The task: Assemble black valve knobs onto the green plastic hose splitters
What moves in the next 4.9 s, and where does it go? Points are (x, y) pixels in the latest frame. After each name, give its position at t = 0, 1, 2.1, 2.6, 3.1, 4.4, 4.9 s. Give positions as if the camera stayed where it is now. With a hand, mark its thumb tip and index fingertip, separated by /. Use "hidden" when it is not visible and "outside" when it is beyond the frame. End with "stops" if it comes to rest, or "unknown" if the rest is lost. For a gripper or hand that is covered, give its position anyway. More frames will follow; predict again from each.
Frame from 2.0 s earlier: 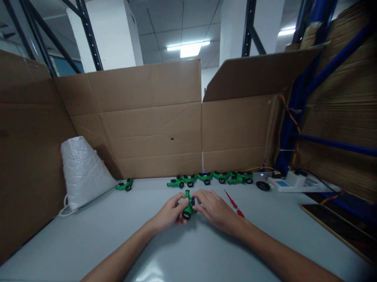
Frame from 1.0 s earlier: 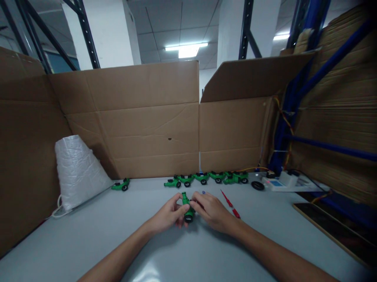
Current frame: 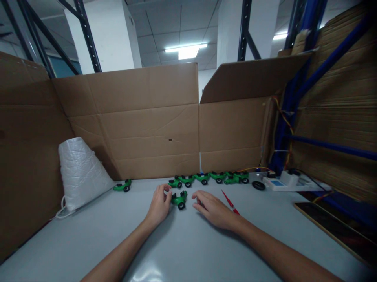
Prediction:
green plastic hose splitter: (179, 201) (169, 190) (162, 184) (161, 185) (160, 187) (158, 184) (158, 183)
left hand: (171, 193)/(171, 190) (169, 195)/(166, 195) (165, 191)/(163, 182) (162, 189)/(160, 179) (156, 190)/(159, 182) (156, 191)/(156, 182) (159, 192)/(160, 184)
right hand: (195, 205)/(193, 202) (196, 206)/(197, 208) (205, 201)/(204, 196) (202, 204)/(200, 197) stops

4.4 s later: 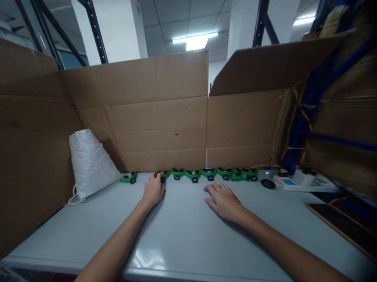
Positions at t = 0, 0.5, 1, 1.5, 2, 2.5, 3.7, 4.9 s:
green plastic hose splitter: (129, 179) (129, 179) (127, 179) (142, 187) (164, 198) (195, 214) (198, 208) (198, 215)
purple-handled screwdriver: (206, 190) (206, 190) (206, 190) (206, 190) (210, 194) (211, 192) (210, 183) (205, 191)
small black valve knob: hidden hidden hidden hidden hidden hidden (200, 204) (203, 211)
left hand: (162, 183)/(162, 174) (164, 184)/(166, 176) (145, 180)/(143, 168) (141, 180)/(137, 174) (146, 180)/(146, 179) (197, 214)/(199, 207) (196, 213)/(199, 207) (204, 219)/(202, 216)
right hand: (208, 199)/(206, 191) (208, 198)/(206, 191) (208, 199)/(205, 191) (208, 198)/(206, 192) (212, 195)/(210, 195) (215, 196)/(210, 194) (210, 180)/(208, 174) (200, 190)/(204, 186)

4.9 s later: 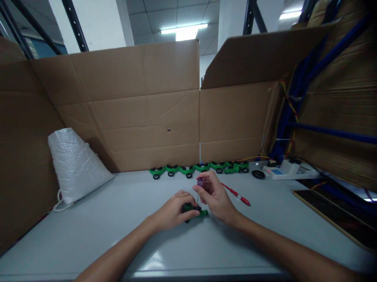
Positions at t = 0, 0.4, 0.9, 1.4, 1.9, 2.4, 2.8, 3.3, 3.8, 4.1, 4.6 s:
right hand: (195, 188)/(198, 183) (197, 184)/(193, 190) (199, 181)/(196, 187) (201, 183)/(196, 194) (201, 179)/(195, 193) (196, 189)/(189, 190) (198, 195)/(193, 189) (202, 190)/(191, 184) (199, 185)/(197, 187) (203, 178)/(196, 180) (202, 178)/(194, 180)

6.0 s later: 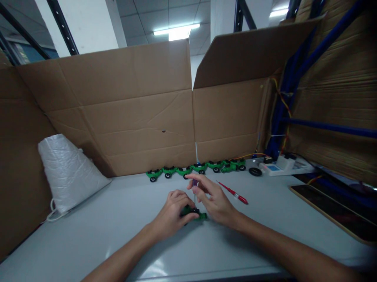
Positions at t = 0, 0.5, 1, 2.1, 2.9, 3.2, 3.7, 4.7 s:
purple-handled screwdriver: (195, 188) (200, 183) (203, 185) (201, 183) (195, 188) (190, 195) (192, 200) (209, 173)
small black valve knob: (196, 210) (191, 203) (184, 195) (178, 190) (173, 187) (172, 187) (171, 184) hidden
left hand: (200, 218)/(196, 212) (194, 208)/(193, 203) (185, 199)/(187, 194) (179, 193)/(182, 188) (173, 183)/(176, 187) (173, 183)/(175, 187) (173, 183)/(174, 183) (191, 188)/(191, 192)
right hand: (195, 188)/(186, 178) (201, 180)/(197, 170) (201, 181)/(195, 173) (196, 182)/(191, 172) (193, 191)/(188, 186) (190, 199)/(183, 198) (186, 213)/(182, 204) (205, 173)/(202, 170)

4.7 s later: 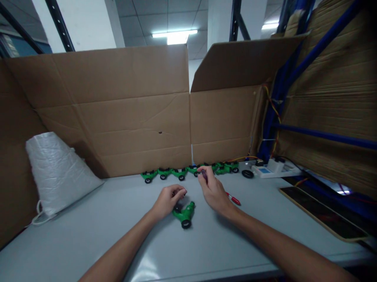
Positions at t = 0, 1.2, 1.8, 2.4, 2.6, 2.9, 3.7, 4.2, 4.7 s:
purple-handled screwdriver: (204, 175) (195, 182) (194, 185) (195, 183) (193, 184) (194, 185) (193, 187) (191, 186) (198, 179)
left hand: (186, 190)/(186, 194) (191, 201)/(188, 196) (192, 203)/(189, 201) (191, 202)/(190, 198) (192, 203)/(190, 199) (191, 202)/(189, 197) (190, 201)/(187, 199) (189, 201)/(189, 197) (188, 196)/(189, 191)
right hand: (200, 175)/(197, 173) (193, 183)/(192, 183) (190, 186)/(190, 188) (191, 184)/(191, 186) (190, 186)/(190, 187) (190, 187)/(190, 188) (189, 190)/(189, 191) (188, 188)/(189, 190) (196, 178)/(194, 180)

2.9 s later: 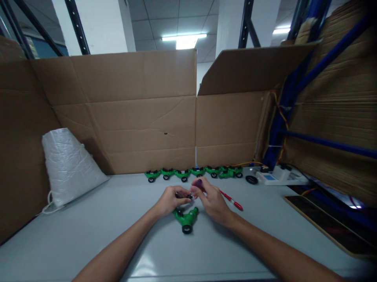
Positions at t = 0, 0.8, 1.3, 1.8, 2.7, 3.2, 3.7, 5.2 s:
green plastic hose splitter: (186, 219) (186, 219) (186, 219) (186, 219) (186, 219) (186, 219) (186, 219) (199, 228)
purple-handled screwdriver: (197, 186) (197, 187) (195, 186) (202, 180) (195, 190) (195, 190) (198, 193) (197, 196)
left hand: (194, 202)/(192, 198) (193, 201)/(190, 199) (192, 201)/(192, 198) (191, 196)/(192, 192) (191, 191)/(187, 191) (190, 191)/(186, 193) (191, 204)/(189, 200) (197, 228)/(197, 220)
right hand: (193, 187)/(193, 188) (192, 190)/(192, 191) (192, 188)/(193, 191) (200, 179)/(198, 181) (193, 193)/(195, 197) (195, 195)/(196, 197) (198, 197)/(199, 199) (191, 194)/(193, 205)

